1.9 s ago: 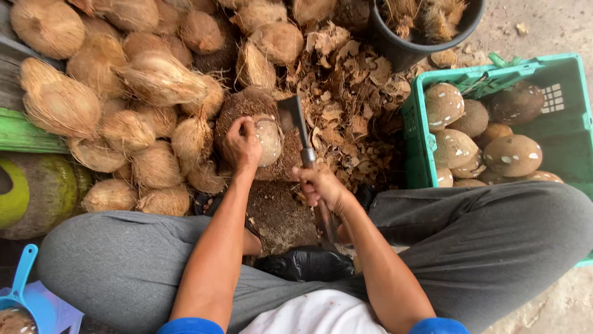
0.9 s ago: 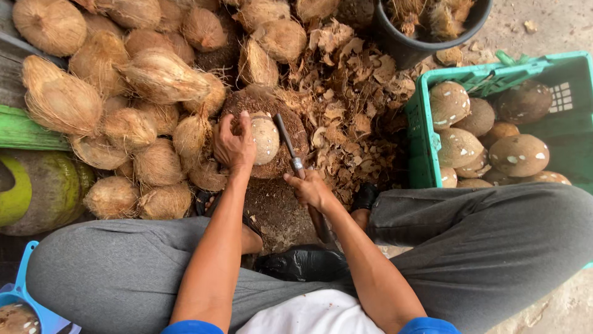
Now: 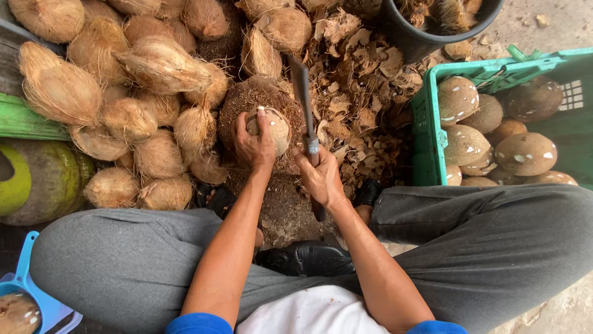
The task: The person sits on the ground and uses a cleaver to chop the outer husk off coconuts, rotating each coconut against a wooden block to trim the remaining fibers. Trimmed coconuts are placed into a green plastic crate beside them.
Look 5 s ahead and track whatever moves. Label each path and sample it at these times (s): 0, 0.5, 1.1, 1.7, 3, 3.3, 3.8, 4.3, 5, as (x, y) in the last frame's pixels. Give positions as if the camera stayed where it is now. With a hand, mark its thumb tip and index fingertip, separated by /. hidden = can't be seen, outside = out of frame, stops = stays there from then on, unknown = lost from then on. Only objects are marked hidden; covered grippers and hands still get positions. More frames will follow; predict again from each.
wooden-handled cleaver: (312, 146) (311, 147) (310, 148) (301, 159) (299, 151) (302, 149) (299, 149) (328, 138) (307, 149)
left hand: (261, 114)/(249, 113) (262, 118)/(246, 114) (252, 117)/(247, 116) (253, 116)/(245, 112) (256, 107)/(258, 126) (259, 107)/(259, 125) (265, 113)/(261, 119) (266, 112)/(256, 109) (272, 110)/(266, 115)
right hand: (298, 156)/(305, 168) (298, 159)/(305, 172) (295, 159)/(304, 173) (291, 175)/(300, 184) (290, 163)/(296, 171) (298, 166)/(300, 175) (291, 171)/(295, 178) (308, 152)/(322, 165) (295, 166)/(296, 175)

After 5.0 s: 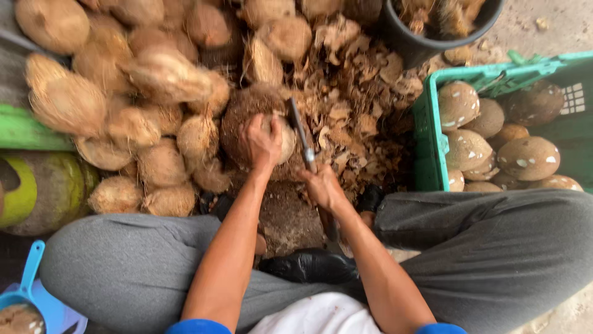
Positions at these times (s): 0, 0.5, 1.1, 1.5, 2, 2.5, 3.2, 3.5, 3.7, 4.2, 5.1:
smooth brown coconut with white nicks: (273, 138) (271, 138) (258, 138) (259, 141) (265, 141) (261, 142) stops
wooden-handled cleaver: (309, 155) (326, 143) (314, 148) (306, 152) (301, 161) (304, 161) (295, 161) (303, 158) (298, 161) (304, 155) (297, 164)
left hand: (273, 116)/(268, 121) (269, 117)/(263, 119) (264, 120)/(232, 108) (254, 123)/(247, 124) (261, 122)/(256, 128) (260, 126)/(251, 121) (253, 120)/(248, 125) (256, 122)/(253, 130) (260, 121)/(255, 128) (254, 123)/(250, 123) (248, 121)/(244, 128)
right hand: (297, 172)/(299, 180) (307, 153)/(317, 171) (301, 164)/(308, 173) (293, 167)/(306, 181) (295, 174)/(296, 181) (295, 181)/(302, 186) (289, 178)/(301, 187) (294, 167)/(301, 180) (293, 176)/(293, 180) (290, 171)/(299, 182) (287, 177)/(293, 186)

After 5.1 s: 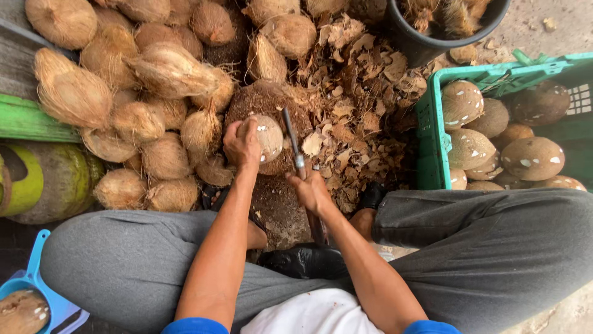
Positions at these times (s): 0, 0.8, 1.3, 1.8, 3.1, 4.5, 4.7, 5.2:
smooth brown coconut with white nicks: (261, 138) (261, 135) (265, 136) (263, 139) (267, 142) (267, 138) (270, 137) (275, 136)
wooden-handled cleaver: (299, 161) (305, 152) (301, 158) (311, 150) (302, 160) (301, 158) (302, 161) (320, 151)
left hand: (251, 118)/(247, 125) (258, 113)/(250, 110) (264, 117)/(256, 116) (267, 123)/(259, 116) (271, 126)/(261, 122) (258, 116)/(258, 125) (259, 114)/(263, 124) (271, 112)/(265, 122)
right hand: (289, 175)/(295, 184) (293, 164)/(301, 176) (294, 168)/(299, 178) (297, 170)/(303, 177) (291, 172)/(303, 185) (290, 168)/(302, 181) (295, 173)/(297, 178) (313, 163)/(320, 176)

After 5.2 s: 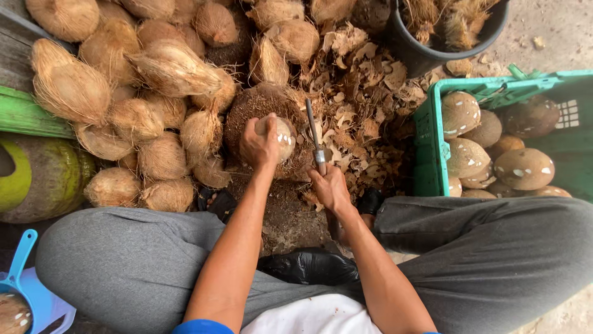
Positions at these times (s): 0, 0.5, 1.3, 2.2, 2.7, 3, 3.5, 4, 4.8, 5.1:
smooth brown coconut with white nicks: (274, 139) (256, 131) (269, 140) (268, 139) (267, 139) (263, 140) (264, 141) (268, 142) (265, 140) (270, 150)
wooden-handled cleaver: (319, 156) (312, 163) (300, 168) (311, 165) (311, 165) (310, 166) (314, 158) (314, 158) (304, 135) (306, 144)
left hand: (271, 115)/(265, 125) (260, 112)/(245, 116) (259, 118)/(262, 130) (266, 116)/(262, 121) (264, 120)/(260, 121) (260, 117)/(258, 120) (261, 116)/(260, 122) (281, 135)/(266, 123) (278, 167)/(258, 117) (276, 181)/(263, 118)
right hand: (311, 167)/(318, 180) (303, 178)/(313, 189) (295, 174)/(301, 185) (304, 175)/(302, 179) (300, 178)/(316, 188) (309, 177)/(319, 185) (303, 176)/(319, 181) (310, 173)/(322, 184) (301, 146)/(310, 133) (292, 156)/(294, 125)

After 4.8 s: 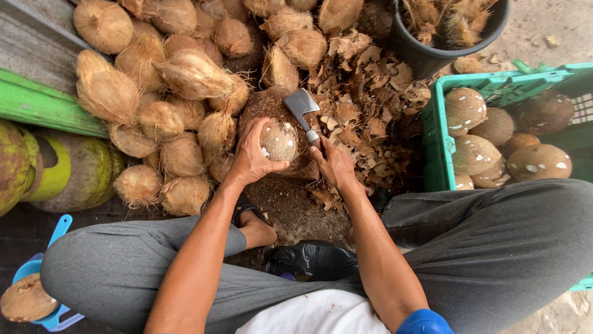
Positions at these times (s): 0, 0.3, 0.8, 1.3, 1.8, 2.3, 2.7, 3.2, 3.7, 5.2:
smooth brown coconut with white nicks: (276, 142) (280, 150) (289, 153) (281, 155) (281, 149) (289, 145) (501, 123) (510, 111) stops
curved piece of coconut shell: hidden hidden (304, 141) (325, 123) (531, 134) (531, 134) hidden hidden hidden hidden
left hand: (288, 166)/(269, 120) (285, 178)/(273, 118) (291, 183)/(284, 124) (288, 181)/(280, 132) (291, 172)/(274, 127) (305, 165)/(280, 124) (506, 164)/(495, 96) (449, 169)/(448, 137) (266, 190)/(265, 165) (289, 98)/(287, 61)
right hand: (311, 148)/(320, 136) (300, 155)/(304, 127) (306, 156)/(303, 130) (327, 135)/(333, 111) (451, 123)/(417, 97) (577, 181)/(573, 167) (499, 159)/(524, 144) (496, 160)/(511, 156) (546, 137)/(560, 123) (317, 212)/(336, 182)

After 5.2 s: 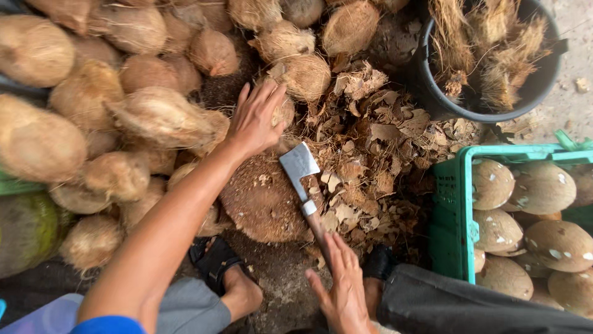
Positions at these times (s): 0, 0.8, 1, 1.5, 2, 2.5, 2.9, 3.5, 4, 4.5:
wooden-handled cleaver: (309, 207) (309, 207) (309, 207) (307, 194) (310, 187) (383, 193) (345, 209) (372, 188) (362, 241) (359, 238)
fibrous tan coconut: (302, 77) (300, 75) (297, 49) (315, 112) (282, 111) (278, 157) (268, 167) (263, 182) (265, 175) (275, 177)
left hand: (282, 126)/(281, 83) (279, 97)/(313, 54) (279, 80)/(303, 14) (335, 128)/(297, 71) (299, 117)/(257, 83) (292, 178)/(262, 126) (281, 188)/(250, 131) (263, 206)/(254, 144) (247, 143)/(248, 153) (264, 145)/(256, 151)
right hand: (309, 271)/(333, 234) (299, 301)/(314, 267) (300, 276)/(317, 240) (295, 218)/(318, 185) (301, 205)/(308, 185) (350, 197)/(359, 184) (330, 208)/(334, 199) (357, 189)/(362, 186) (341, 218)/(345, 220) (335, 220)/(339, 227)

